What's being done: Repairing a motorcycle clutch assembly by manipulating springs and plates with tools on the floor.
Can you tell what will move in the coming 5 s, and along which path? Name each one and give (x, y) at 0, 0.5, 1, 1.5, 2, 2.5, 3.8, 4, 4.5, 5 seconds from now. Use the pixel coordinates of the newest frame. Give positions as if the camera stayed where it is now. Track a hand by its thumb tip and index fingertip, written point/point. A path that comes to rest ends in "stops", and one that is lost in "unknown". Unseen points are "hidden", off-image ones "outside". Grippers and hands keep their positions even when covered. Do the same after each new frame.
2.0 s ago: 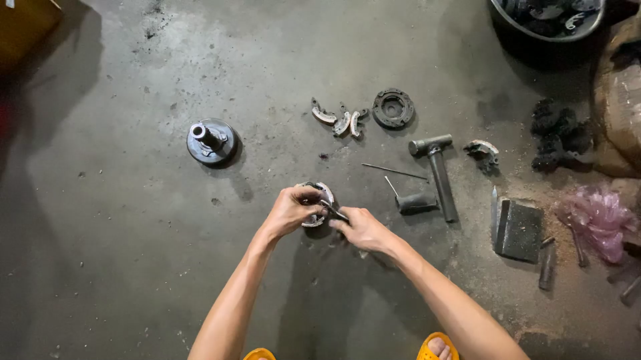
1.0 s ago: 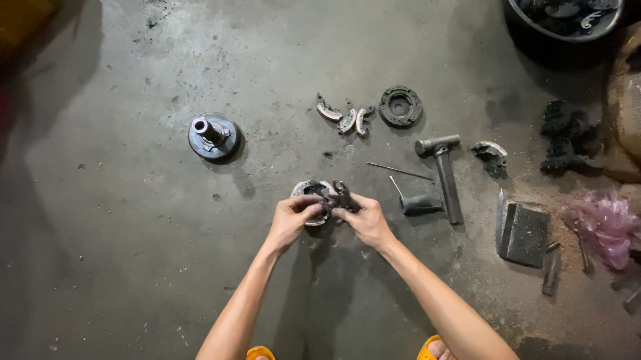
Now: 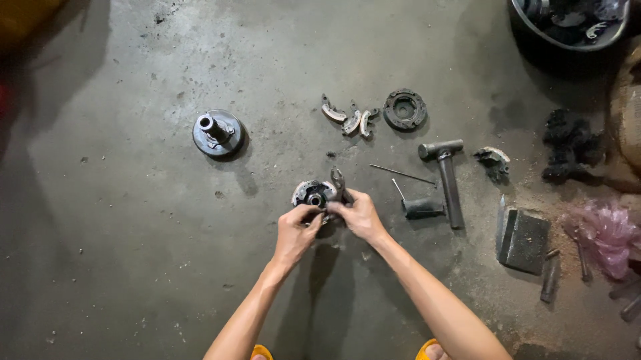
round clutch assembly with pale shoes: (316, 203) (321, 198) (325, 188) stops
metal pliers: (340, 188) (356, 202) (365, 204) (349, 199) (340, 198) (380, 187) (341, 229) (337, 224) (342, 222) (350, 205)
small dark clutch spring: (330, 155) (330, 155) (330, 155) (330, 155) (330, 155) hidden (319, 214) (322, 213) (329, 210) (331, 209)
small dark clutch spring: (324, 210) (305, 202) (327, 197) (331, 197) (330, 195) hidden hidden hidden hidden hidden
left hand: (320, 218)/(321, 211) (306, 208)/(303, 202) (331, 199)/(330, 198) (330, 203)/(330, 200) (331, 203)/(329, 199) (331, 167)/(331, 156) (327, 226)/(327, 214) (328, 226)/(328, 213) (326, 210)/(325, 199) (327, 212)/(325, 205)
right hand: (326, 205)/(331, 204) (348, 209)/(346, 218) (357, 209)/(351, 217) (345, 203)/(344, 213) (340, 209)/(347, 221) (371, 196)/(364, 202) (331, 234)/(347, 249) (333, 230)/(350, 247) (339, 229)/(352, 246) (331, 215)/(337, 214)

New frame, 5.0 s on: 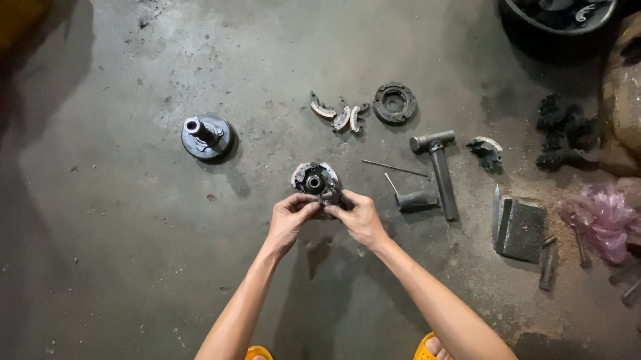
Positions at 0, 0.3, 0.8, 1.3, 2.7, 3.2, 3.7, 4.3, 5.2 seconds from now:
round clutch assembly with pale shoes: (314, 184) (314, 184) (314, 184) (318, 188) (321, 187) (324, 203) (327, 200) (336, 207) (341, 210)
metal pliers: (340, 198) (341, 201) (340, 171) (347, 202) (363, 207) stops
thin metal spring hook: (395, 168) (395, 168) (395, 168) (395, 168) (395, 168) (355, 192) (341, 186) (331, 211) hidden
small dark clutch spring: (322, 203) (323, 204) (300, 207) (315, 192) hidden hidden hidden hidden hidden
left hand: (318, 206)/(316, 199) (323, 209)/(321, 201) (299, 212)/(297, 209) (318, 194)/(316, 191) (329, 219)/(304, 171) (330, 232)/(311, 181) (316, 216)/(302, 191) (327, 211)/(317, 194) (331, 214)/(321, 204)
right hand: (321, 209)/(328, 208) (322, 208)/(330, 212) (336, 179)/(336, 174) (340, 213)/(340, 220) (392, 175)/(397, 169) (356, 193)/(363, 198) (345, 195)/(354, 192) (345, 218)/(347, 222) (336, 214)/(339, 219)

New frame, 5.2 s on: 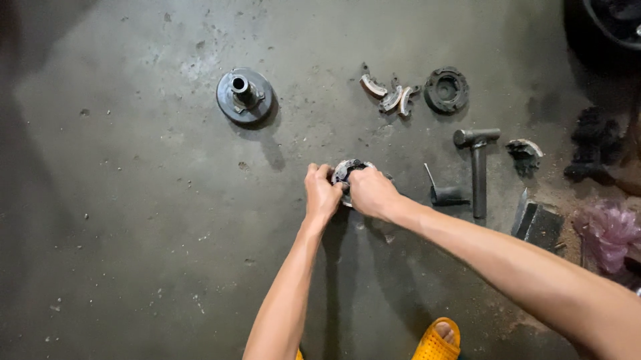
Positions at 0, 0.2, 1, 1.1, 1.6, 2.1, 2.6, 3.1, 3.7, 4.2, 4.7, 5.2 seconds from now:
round clutch assembly with pale shoes: (354, 183) (354, 186) (353, 186) (355, 187) (345, 167) (353, 168) (356, 169) (355, 173) (356, 176) (351, 176) (359, 169) (363, 156)
thin metal spring hook: hidden hidden hidden hidden (380, 159) (366, 158) (354, 175) (357, 175) hidden hidden hidden (378, 150)
left hand: (342, 185)/(333, 174) (337, 185)/(334, 177) (341, 186)/(334, 180) (342, 189)/(332, 179) (356, 183)/(325, 156) (345, 177)/(327, 151) (343, 172)/(335, 159) (346, 176)/(336, 163) (346, 181)/(334, 172) (332, 166)/(330, 168) (348, 169)/(337, 164) (367, 188)/(342, 159)
right hand: (355, 188)/(355, 193) (347, 184)/(348, 188) (328, 171)/(331, 174) (355, 171)/(359, 173) (390, 162)/(390, 164) (369, 164)/(371, 166) (363, 187)/(360, 186) (369, 183)/(361, 188) (365, 184)/(364, 184) (340, 169)/(343, 176) (394, 130)/(394, 134) (384, 154)/(389, 158)

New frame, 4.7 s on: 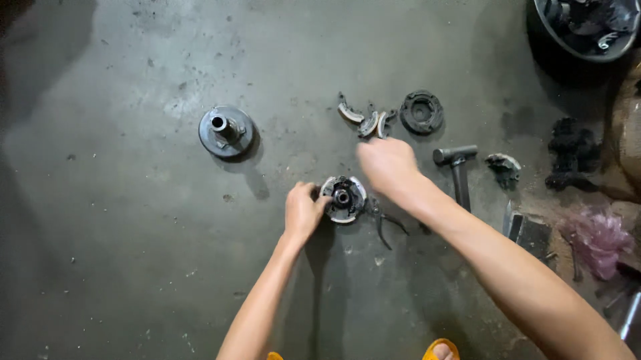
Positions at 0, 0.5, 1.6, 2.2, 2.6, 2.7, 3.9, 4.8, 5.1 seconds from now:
round clutch assembly with pale shoes: (343, 199) (343, 187) (345, 186) (347, 191) (347, 195) (349, 196) (348, 179) (329, 172) (329, 174)
metal pliers: (383, 222) (383, 222) (383, 222) hidden hidden hidden hidden (368, 204) (390, 201)
thin metal spring hook: hidden (365, 179) (345, 191) (334, 194) hidden hidden hidden (425, 159) (425, 159)
left hand: (331, 199)/(321, 195) (351, 218)/(325, 191) (333, 191)/(326, 178) (335, 196)/(326, 182) (334, 197)/(325, 188) (335, 201)/(325, 190) (327, 188)/(317, 186) (330, 205)/(328, 155) (345, 197)/(313, 163)
right hand: (372, 161)/(372, 165) (365, 183)/(371, 186) (352, 201)/(347, 200) (351, 199)/(342, 201) (348, 202)/(347, 202) (342, 200)/(342, 201) (306, 168)/(310, 169) (370, 219)/(377, 214) (390, 205)/(387, 199)

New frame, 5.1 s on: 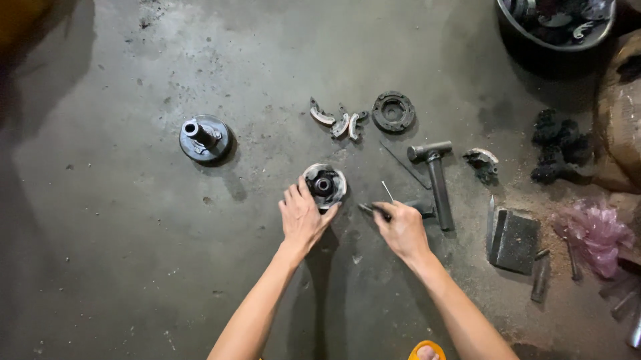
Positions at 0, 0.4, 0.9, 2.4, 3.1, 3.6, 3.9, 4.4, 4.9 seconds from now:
round clutch assembly with pale shoes: (324, 186) (324, 187) (327, 185) (325, 194) (295, 160) (244, 85) stops
metal pliers: (377, 211) (365, 198) (354, 171) (319, 169) (361, 216) (384, 204) stops
dark round clutch plate: (393, 112) (393, 112) (393, 112) (393, 112) (393, 112) (393, 112) (390, 90) (329, 176) (314, 180)
left hand: (335, 208)/(302, 175) (332, 210)/(318, 165) (339, 210)/(315, 170) (316, 220)/(326, 175) (303, 182)/(281, 149) (288, 224)/(277, 171) (292, 223)/(277, 170) (289, 227)/(286, 181) (310, 210)/(310, 164)
right hand: (377, 215)/(374, 209) (364, 197)/(360, 196) (360, 175)/(352, 173) (356, 177)/(347, 179) (358, 230)/(375, 234) (375, 133)/(382, 115) (375, 118)/(384, 78) (319, 205)/(323, 157) (374, 205)/(374, 199)

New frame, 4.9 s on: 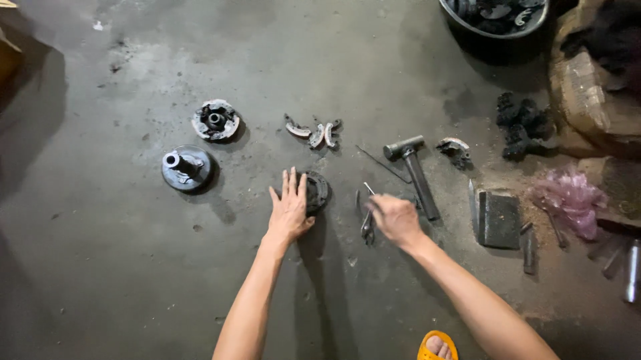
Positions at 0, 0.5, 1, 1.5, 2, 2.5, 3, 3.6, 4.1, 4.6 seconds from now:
dark round clutch plate: (307, 192) (319, 190) (319, 198) (320, 200) (324, 204) (341, 213) (343, 209) (340, 209) (339, 206) (327, 207)
screwdriver with thick dark T-handle: (399, 203) (400, 196) (369, 202) (352, 203) (350, 201) (359, 196) (346, 196) (394, 214) (373, 205) (371, 205)
left hand: (309, 221)/(302, 176) (318, 221)/(299, 182) (332, 220)/(303, 181) (333, 226)/(310, 187) (335, 226)/(309, 196) (333, 204)/(332, 203) (336, 200)/(334, 198) (329, 205)/(323, 202) (325, 218)/(330, 180) (342, 229)/(319, 190)
right hand: (371, 207)/(370, 201) (400, 209)/(400, 192) (356, 207)/(352, 195) (344, 206)/(339, 197) (343, 202)/(337, 194) (352, 210)/(351, 204) (347, 203)/(347, 201) (389, 218)/(385, 213) (365, 211)/(365, 208) (364, 205)/(360, 199)

